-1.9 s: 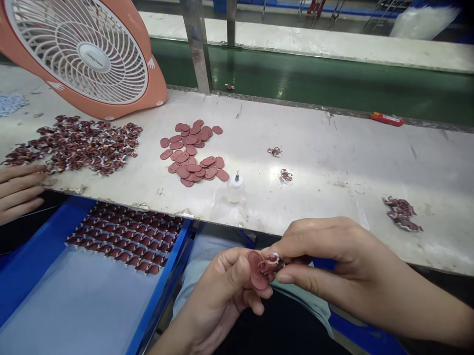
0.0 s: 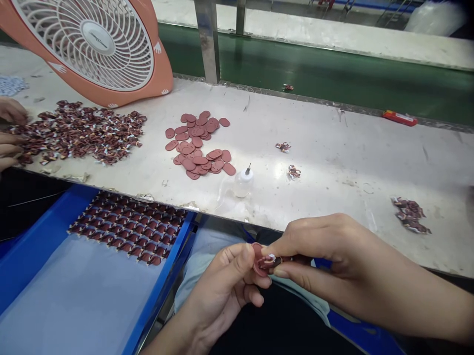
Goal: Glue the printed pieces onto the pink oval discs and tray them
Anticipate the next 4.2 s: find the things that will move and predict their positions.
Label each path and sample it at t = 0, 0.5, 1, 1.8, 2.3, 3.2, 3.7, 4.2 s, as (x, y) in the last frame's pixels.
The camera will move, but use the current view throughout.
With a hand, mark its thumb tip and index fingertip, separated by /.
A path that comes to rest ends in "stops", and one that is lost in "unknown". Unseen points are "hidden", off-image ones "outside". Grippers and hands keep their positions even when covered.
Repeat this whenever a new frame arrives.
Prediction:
pink oval disc: (258, 259) (256, 257) (254, 254) (252, 250) (230, 233) (206, 236) (231, 261) (226, 261)
maroon and white printed piece: (270, 261) (263, 262) (262, 259) (260, 254) (235, 238) (207, 235) (236, 264) (233, 265)
left hand: (252, 244)/(263, 266) (250, 243)/(261, 258) (250, 241)/(261, 255) (248, 238)/(255, 252) (225, 220)/(237, 234) (195, 226)/(213, 233) (223, 249)/(240, 255) (208, 248)/(230, 261)
right hand: (279, 268)/(266, 281) (274, 265)/(271, 283) (274, 266)/(265, 281) (268, 258)/(259, 276) (351, 90)/(323, 104) (325, 142)/(332, 141) (252, 277)/(234, 252) (241, 264)/(226, 263)

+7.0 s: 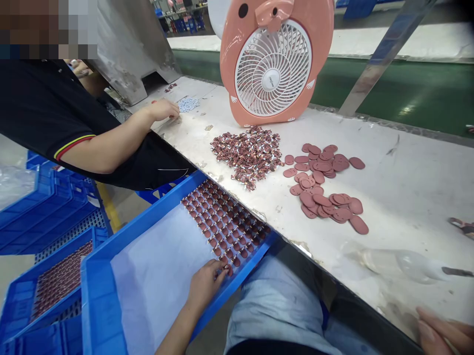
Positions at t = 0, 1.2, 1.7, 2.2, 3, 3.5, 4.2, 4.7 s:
pink oval disc: (225, 269) (228, 269) (234, 262) (233, 259) hidden hidden hidden hidden
maroon and white printed piece: (225, 268) (228, 268) (234, 261) (233, 258) hidden hidden hidden hidden
clear glue bottle with needle tip: (400, 265) (400, 265) (400, 265) (400, 265) (438, 285) (419, 263) (392, 261) (377, 260)
maroon and white printed piece: (470, 128) (470, 128) (470, 128) (470, 128) (470, 128) (470, 128) outside outside
left hand: (225, 270)/(229, 270) (226, 269)/(226, 265) (234, 263)/(232, 258) (234, 258)/(234, 259) (339, 197)/(330, 190) (435, 286)/(385, 266) unknown

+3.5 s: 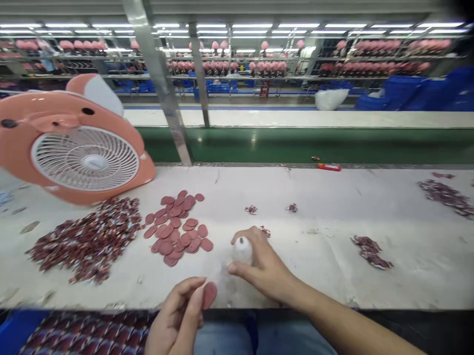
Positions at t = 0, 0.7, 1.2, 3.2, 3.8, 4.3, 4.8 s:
clear glue bottle with needle tip: (241, 254) (241, 260) (242, 263) hidden outside outside outside
pink oval disc: (209, 295) hidden hidden outside outside outside outside
maroon and white printed piece: (315, 159) (324, 156) (289, 202) stops
right hand: (227, 270)/(232, 250) (317, 148)/(321, 145) (297, 183)/(297, 184) unknown

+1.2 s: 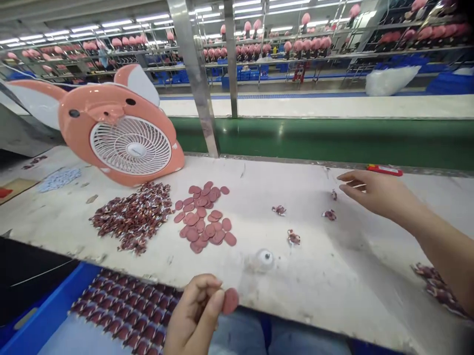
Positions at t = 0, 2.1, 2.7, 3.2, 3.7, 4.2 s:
clear glue bottle with needle tip: (262, 261) hidden outside outside outside outside

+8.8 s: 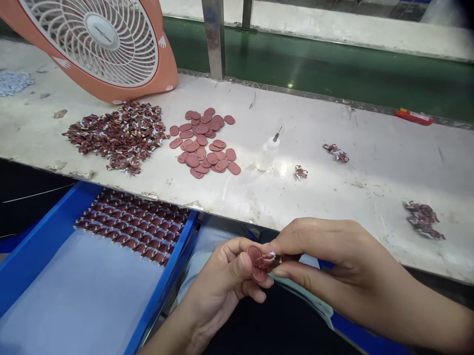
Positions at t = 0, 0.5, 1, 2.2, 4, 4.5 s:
pink oval disc: (257, 264) (256, 262) (254, 262) (250, 256) (246, 267) (252, 264)
maroon and white printed piece: (270, 260) (267, 263) (264, 266) (259, 260) (257, 288) (261, 271)
left hand: (248, 254)/(256, 272) (248, 251)/(257, 266) (246, 249)/(255, 265) (244, 244)/(253, 251) (241, 271)/(258, 265) (243, 253)/(261, 259)
right hand: (279, 265)/(261, 263) (277, 271)/(261, 270) (274, 271)/(266, 284) (267, 260)/(253, 271) unknown

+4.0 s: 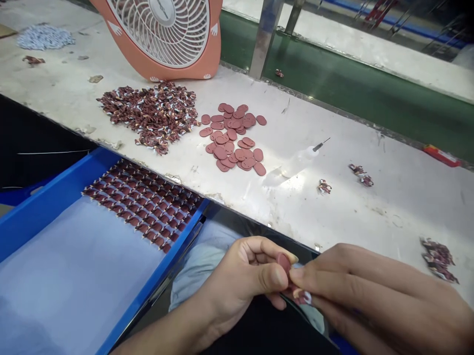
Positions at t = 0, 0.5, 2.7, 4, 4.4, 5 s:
pink oval disc: (285, 269) (290, 270) hidden (52, 208) (55, 206) hidden
maroon and white printed piece: (299, 293) (302, 279) hidden (51, 206) (54, 205) hidden
left hand: (290, 272)/(291, 269) (284, 254)/(289, 264) unknown

